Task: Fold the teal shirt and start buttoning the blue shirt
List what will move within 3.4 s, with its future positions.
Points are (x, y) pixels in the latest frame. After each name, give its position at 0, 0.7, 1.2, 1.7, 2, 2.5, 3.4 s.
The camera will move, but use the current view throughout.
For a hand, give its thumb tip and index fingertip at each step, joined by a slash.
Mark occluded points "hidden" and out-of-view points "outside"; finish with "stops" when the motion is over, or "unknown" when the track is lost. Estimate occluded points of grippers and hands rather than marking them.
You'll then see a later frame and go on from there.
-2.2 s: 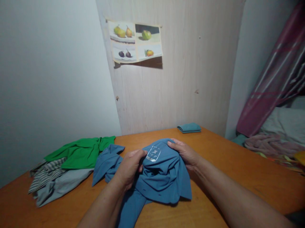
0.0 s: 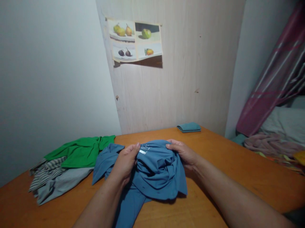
blue button-up shirt: (150, 173) (144, 172) (143, 172) (139, 172) (138, 173) (138, 166) (143, 162)
left hand: (142, 144)/(142, 153) (146, 147)/(146, 146) (149, 151)/(151, 153) (134, 142)/(141, 143) (130, 141)/(143, 142) (127, 139)/(140, 141) (129, 139)/(137, 142)
right hand: (167, 147)/(164, 146) (173, 142)/(172, 138) (176, 139)/(177, 137) (167, 144)/(170, 144) (155, 162)/(158, 164) (157, 158)/(158, 161) (166, 147)/(168, 149)

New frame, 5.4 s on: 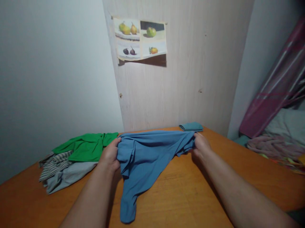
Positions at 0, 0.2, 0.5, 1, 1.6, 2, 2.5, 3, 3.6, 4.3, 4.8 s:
blue button-up shirt: (148, 157) (146, 159) (145, 160) (149, 152) (159, 157) (166, 158) (161, 160) (163, 161) (158, 170) (156, 171) (151, 170)
left hand: (123, 141)/(125, 141) (125, 142)/(125, 139) (123, 141)/(123, 134) (116, 142)/(114, 136) (119, 143)/(115, 137) (153, 175)/(154, 170) (143, 152)/(139, 142) (138, 149)/(136, 152) (144, 162)/(142, 159) (144, 180)/(142, 170) (129, 143)/(127, 144)
right hand: (190, 134)/(190, 132) (179, 138)/(178, 134) (155, 176)/(151, 163) (178, 139)/(178, 140) (189, 135)/(190, 131) (187, 137)/(186, 135) (180, 141)/(178, 140) (180, 140)/(178, 142) (164, 139)/(163, 136) (150, 135)/(150, 134) (156, 141)/(160, 143)

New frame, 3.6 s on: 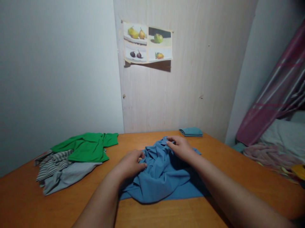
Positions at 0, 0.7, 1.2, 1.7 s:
blue button-up shirt: (160, 174) (158, 175) (153, 173) (151, 165)
left hand: (146, 165)/(144, 162) (146, 184)/(143, 174) (133, 145)/(130, 146) (115, 145)/(112, 143)
right hand: (167, 143)/(165, 140) (152, 138)/(152, 137) (159, 144)/(162, 147) (148, 196)/(151, 191)

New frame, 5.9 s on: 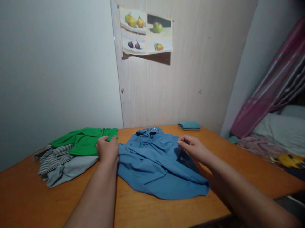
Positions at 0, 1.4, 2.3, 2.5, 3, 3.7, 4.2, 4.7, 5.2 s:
blue button-up shirt: (155, 163) (146, 153) (151, 160) stops
left hand: (118, 136)/(116, 136) (169, 151)/(169, 153) (155, 141)/(156, 144) (156, 141)/(155, 146) (156, 141)/(155, 145) (158, 144)/(154, 148) (160, 145)/(155, 149) stops
right hand: (178, 143)/(179, 147) (168, 123)/(166, 129) (163, 139)/(165, 143) (167, 136)/(167, 140) (167, 135)/(167, 139) (167, 135)/(168, 140) stops

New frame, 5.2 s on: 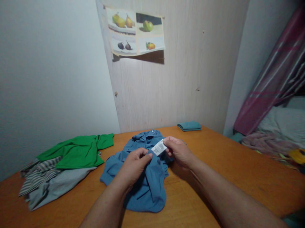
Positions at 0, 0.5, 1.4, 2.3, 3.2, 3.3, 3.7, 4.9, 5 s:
left hand: (155, 154)/(150, 159) (151, 151)/(149, 158) (154, 161)/(154, 159) (154, 166)/(156, 158) (156, 166)/(156, 159) (156, 166)/(156, 159) (155, 167)/(156, 161) (156, 162)/(155, 159) (156, 160)/(155, 160)
right hand: (163, 140)/(165, 147) (162, 141)/(164, 148) (161, 146)/(158, 149) (160, 145)/(165, 151) (160, 146)/(165, 152) (160, 146)/(165, 152) (159, 146)/(165, 152) stops

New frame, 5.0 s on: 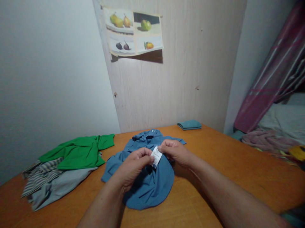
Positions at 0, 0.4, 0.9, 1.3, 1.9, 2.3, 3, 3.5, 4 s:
right hand: (158, 147)/(165, 152) (158, 148)/(165, 153) (158, 148)/(165, 153) (160, 148)/(164, 153) (160, 148)/(164, 153) (160, 149)/(164, 153) (160, 147)/(166, 153) (164, 143)/(164, 151) (166, 148)/(169, 150)

